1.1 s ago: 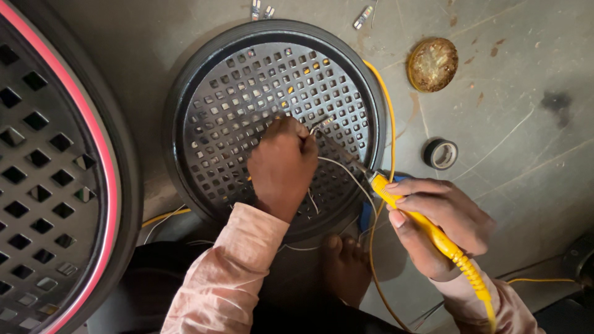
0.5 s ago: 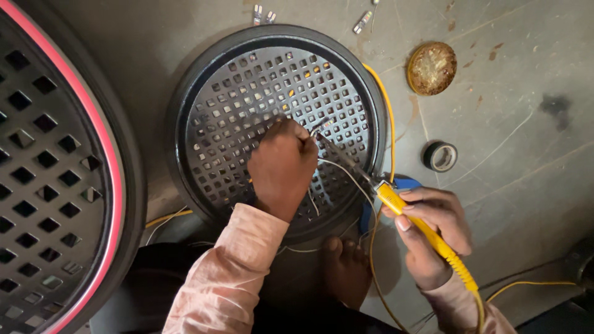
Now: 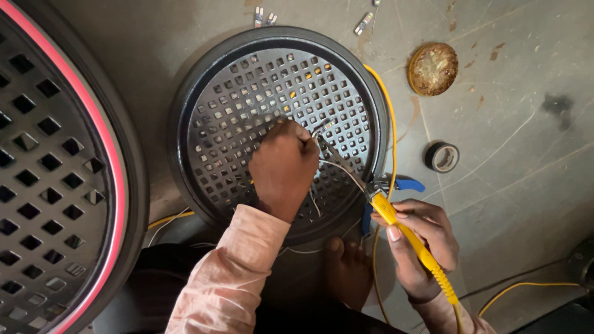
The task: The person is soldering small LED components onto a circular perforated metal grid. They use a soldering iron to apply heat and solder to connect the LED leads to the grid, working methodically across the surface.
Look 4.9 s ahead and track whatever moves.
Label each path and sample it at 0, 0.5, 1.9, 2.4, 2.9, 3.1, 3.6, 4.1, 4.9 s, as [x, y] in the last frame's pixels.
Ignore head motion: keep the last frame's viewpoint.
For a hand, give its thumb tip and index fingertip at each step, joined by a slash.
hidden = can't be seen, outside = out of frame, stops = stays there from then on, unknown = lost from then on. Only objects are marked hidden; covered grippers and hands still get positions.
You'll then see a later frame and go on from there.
yellow soldering iron: [387, 212] [387, 212] [379, 212] [379, 211] [374, 216] [405, 219] [506, 149] [499, 144] [516, 146]
right hand: [394, 227]/[402, 214] [391, 227]/[400, 213] [385, 224]/[389, 216] [385, 226]/[390, 215] [381, 230]/[389, 220] [412, 235]/[426, 224] [485, 169]/[493, 165] [484, 168]/[492, 159] [442, 172]/[445, 165]

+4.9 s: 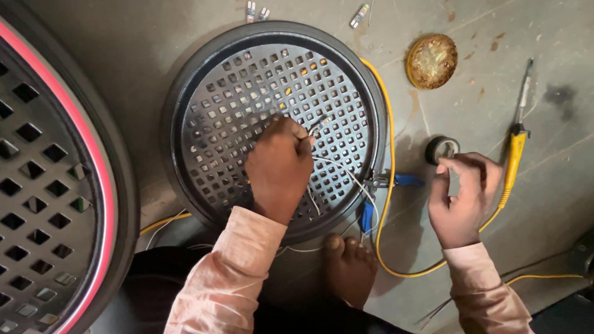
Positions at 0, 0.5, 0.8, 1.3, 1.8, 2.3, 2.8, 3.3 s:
black electrical tape roll: [444, 150] [444, 150] [444, 150] [444, 150] [444, 150] [463, 169] [475, 242] hidden
small LED bulb with white wires: [315, 128] [315, 127] [314, 125] [310, 123] [314, 126] [328, 156] [324, 156] [324, 158]
left hand: [309, 138]/[300, 141] [308, 138]/[300, 139] [309, 136]/[299, 140] [308, 134]/[302, 138] [320, 139]/[302, 138] [313, 171]/[311, 167] [320, 177]/[315, 161] [319, 176]/[315, 163]
right hand: [441, 169]/[444, 162] [436, 171]/[436, 164] [436, 172]/[434, 162] [434, 170]/[431, 162] [469, 180]/[479, 176] [457, 188]/[474, 182] [472, 306]/[479, 274] [337, 265]/[342, 249]

